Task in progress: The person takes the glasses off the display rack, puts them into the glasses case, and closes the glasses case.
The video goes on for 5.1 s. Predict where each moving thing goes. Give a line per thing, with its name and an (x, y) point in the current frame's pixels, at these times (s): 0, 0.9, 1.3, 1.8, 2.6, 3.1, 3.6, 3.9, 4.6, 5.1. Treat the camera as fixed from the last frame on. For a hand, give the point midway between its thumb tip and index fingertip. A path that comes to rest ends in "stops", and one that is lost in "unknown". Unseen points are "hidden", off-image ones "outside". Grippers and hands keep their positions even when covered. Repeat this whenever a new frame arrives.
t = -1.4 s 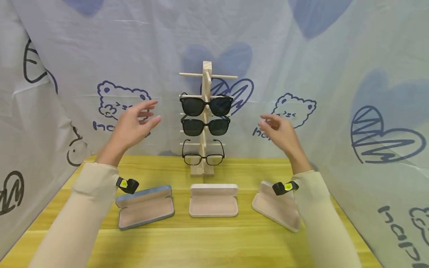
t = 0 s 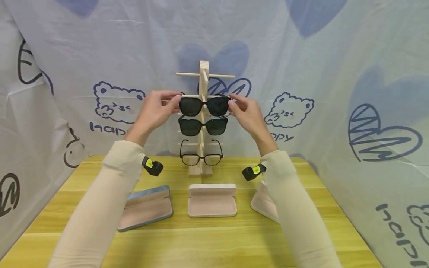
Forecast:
black sunglasses: (204, 105) (204, 107) (204, 113) (207, 121) (211, 153) (210, 169) (209, 182) (207, 186) (206, 191) (206, 191)
left hand: (182, 98) (180, 99) (179, 104) (180, 113) (182, 142) (182, 158) (183, 169) (182, 174) (182, 178) (183, 178)
right hand: (227, 100) (228, 101) (229, 106) (235, 112) (236, 141) (233, 154) (230, 166) (227, 170) (222, 177) (222, 179)

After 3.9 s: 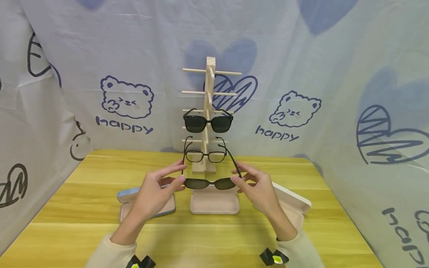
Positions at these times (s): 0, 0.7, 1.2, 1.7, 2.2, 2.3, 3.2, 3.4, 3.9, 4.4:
black sunglasses: (211, 183) (209, 188) (210, 188) (211, 189) (210, 190) (210, 190) (204, 195) (204, 195) (198, 199) (190, 199)
left hand: (186, 170) (186, 174) (187, 175) (188, 175) (188, 175) (188, 175) (185, 182) (184, 183) (178, 187) (170, 190)
right hand: (231, 168) (226, 175) (225, 177) (226, 180) (224, 181) (224, 181) (223, 183) (223, 184) (218, 187) (210, 188)

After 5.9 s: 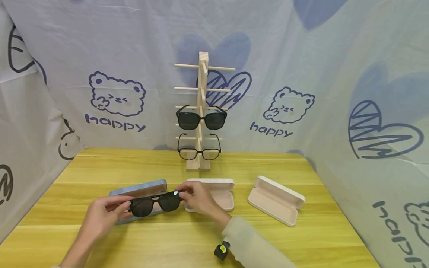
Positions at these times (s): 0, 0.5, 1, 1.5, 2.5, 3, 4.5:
black sunglasses: (156, 203) (150, 204) (145, 204) (142, 203) stops
left hand: (136, 197) (130, 199) (124, 201) (121, 201) (124, 201) (123, 200) (117, 185)
right hand: (178, 190) (173, 189) (169, 188) (167, 188) (166, 191) (165, 192) (163, 180)

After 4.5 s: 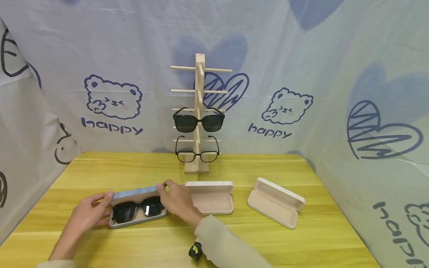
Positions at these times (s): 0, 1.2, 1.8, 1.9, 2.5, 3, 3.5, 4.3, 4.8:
left hand: (115, 189) (119, 197) (120, 209) (120, 209) (146, 165) (162, 146) (172, 127) (179, 113) (180, 114)
right hand: (161, 183) (160, 193) (161, 202) (161, 201) (180, 168) (202, 152) (225, 130) (222, 117) (217, 117)

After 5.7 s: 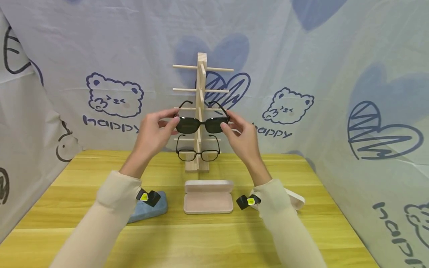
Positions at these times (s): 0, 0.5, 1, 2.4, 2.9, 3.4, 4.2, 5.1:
black sunglasses with greenish lenses: (202, 124) (200, 137) (201, 157) (205, 179) stops
left hand: (180, 115) (177, 128) (176, 148) (180, 167) stops
right hand: (223, 118) (223, 129) (225, 147) (226, 165) (225, 167) (222, 170) stops

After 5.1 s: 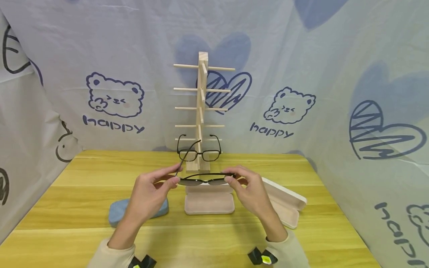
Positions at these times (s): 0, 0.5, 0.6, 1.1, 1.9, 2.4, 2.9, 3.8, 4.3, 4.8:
black sunglasses with greenish lenses: (205, 181) (205, 182) (204, 182) (206, 183) (205, 187) (207, 192) (210, 199) stops
left hand: (181, 169) (181, 170) (181, 171) (184, 174) (185, 178) (186, 183) (190, 189) (190, 192) stops
right hand: (222, 173) (221, 173) (221, 173) (222, 171) (222, 175) (223, 182) (226, 189) (224, 193) stops

